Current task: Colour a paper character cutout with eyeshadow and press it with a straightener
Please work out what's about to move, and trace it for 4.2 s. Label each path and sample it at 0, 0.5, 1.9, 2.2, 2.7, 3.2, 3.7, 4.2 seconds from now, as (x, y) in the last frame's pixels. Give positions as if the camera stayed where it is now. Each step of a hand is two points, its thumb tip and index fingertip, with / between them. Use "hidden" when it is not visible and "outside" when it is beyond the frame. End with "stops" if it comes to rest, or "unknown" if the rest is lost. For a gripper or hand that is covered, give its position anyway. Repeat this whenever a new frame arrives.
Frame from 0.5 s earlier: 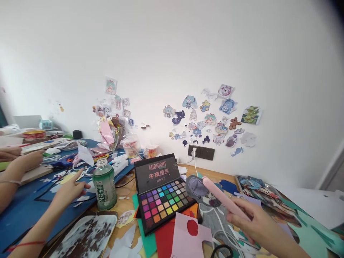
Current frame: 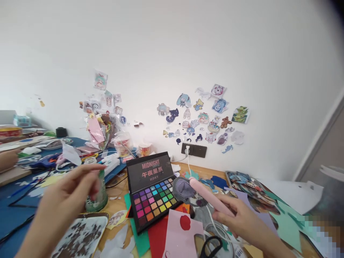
pink hair straightener: (212, 198) (226, 185) (213, 202) (213, 201) (224, 185) (212, 187) (223, 181) (240, 180)
grey-purple paper character cutout: (183, 188) (202, 163) (169, 172) (170, 173) (180, 174) (190, 176) (199, 171) (215, 178)
left hand: (112, 176)/(118, 171) (206, 168)/(207, 169) (179, 161)/(172, 169) (180, 161)/(175, 171) (180, 160)/(180, 167) (184, 170)/(184, 171) (165, 177)/(164, 173) unknown
right hand: (214, 212)/(218, 215) (218, 194)/(220, 200) (223, 213)/(219, 206) (221, 211)/(218, 203) (219, 190)/(218, 191) (211, 193)/(208, 192) (223, 187)/(222, 191) (239, 185)/(241, 195)

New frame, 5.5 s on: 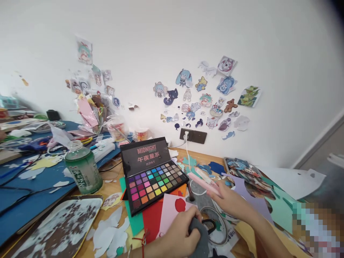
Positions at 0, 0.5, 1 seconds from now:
pink hair straightener: (207, 185) (193, 183) (199, 181)
grey-purple paper character cutout: (200, 237) (170, 230) (170, 181)
left hand: (194, 234)/(200, 226) (180, 187)/(183, 203) (164, 143)/(167, 157)
right hand: (209, 189)/(212, 188) (196, 190)/(199, 179) (201, 187)/(205, 174)

